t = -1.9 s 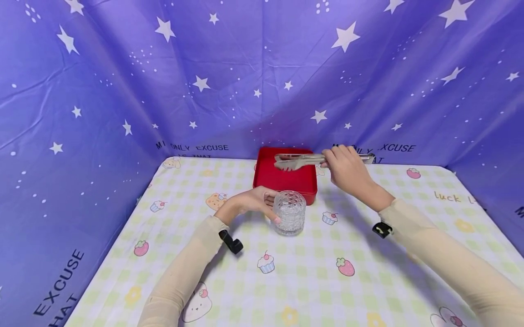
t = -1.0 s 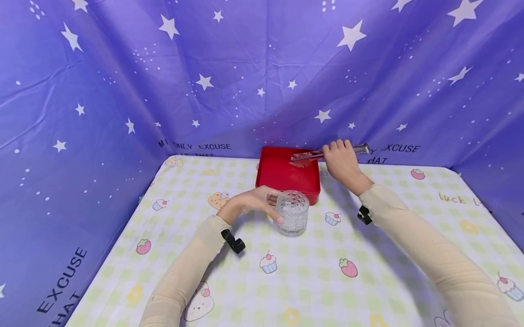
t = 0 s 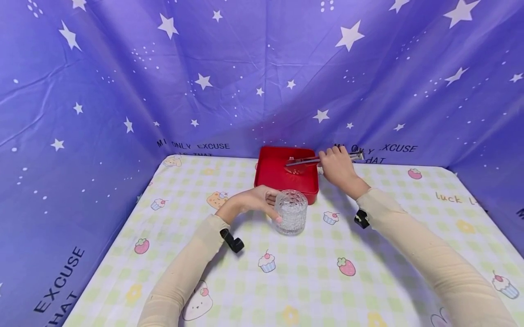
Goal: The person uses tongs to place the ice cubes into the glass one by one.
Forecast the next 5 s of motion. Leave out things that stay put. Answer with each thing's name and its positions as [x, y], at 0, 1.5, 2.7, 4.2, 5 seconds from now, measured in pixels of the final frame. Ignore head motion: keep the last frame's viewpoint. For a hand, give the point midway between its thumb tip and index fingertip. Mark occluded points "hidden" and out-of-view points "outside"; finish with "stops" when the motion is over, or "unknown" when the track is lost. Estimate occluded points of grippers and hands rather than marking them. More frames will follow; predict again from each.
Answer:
metal tongs: [324, 160] [322, 154] [329, 162] [324, 181] [324, 183]
right hand: [330, 161] [333, 155] [338, 160] [334, 181] [333, 184]

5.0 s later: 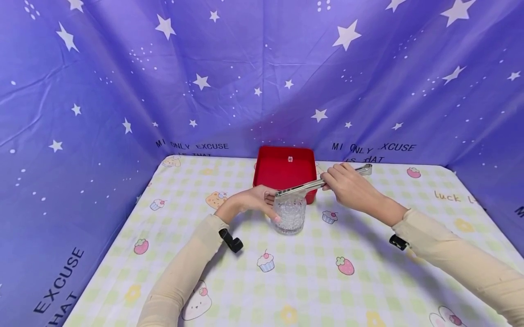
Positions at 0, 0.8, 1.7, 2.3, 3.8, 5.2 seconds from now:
metal tongs: [322, 183] [322, 183] [322, 148] [320, 146] [318, 150] [317, 154]
right hand: [332, 183] [332, 185] [331, 145] [326, 147] [325, 150] [322, 155]

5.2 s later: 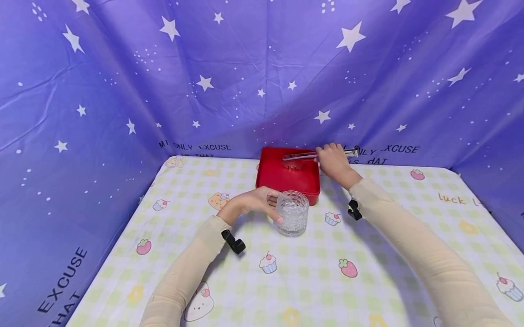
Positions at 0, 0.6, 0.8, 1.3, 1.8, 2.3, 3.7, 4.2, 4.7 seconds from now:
metal tongs: [320, 155] [320, 157] [321, 157] [319, 154] [322, 146] [323, 147] [323, 180] [323, 185] [323, 185]
right hand: [325, 156] [324, 157] [325, 156] [325, 154] [329, 145] [329, 144] [332, 180] [333, 186] [333, 188]

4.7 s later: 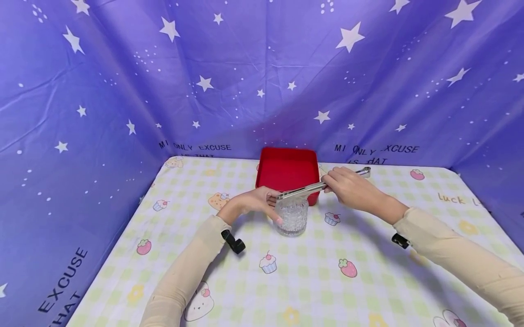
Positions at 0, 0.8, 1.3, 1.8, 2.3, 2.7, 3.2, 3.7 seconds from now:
metal tongs: [323, 185] [324, 178] [338, 141] [345, 154] [341, 172] [337, 178] stops
right hand: [333, 187] [333, 178] [351, 146] [355, 161] [351, 175] [346, 179] [343, 182] [343, 184]

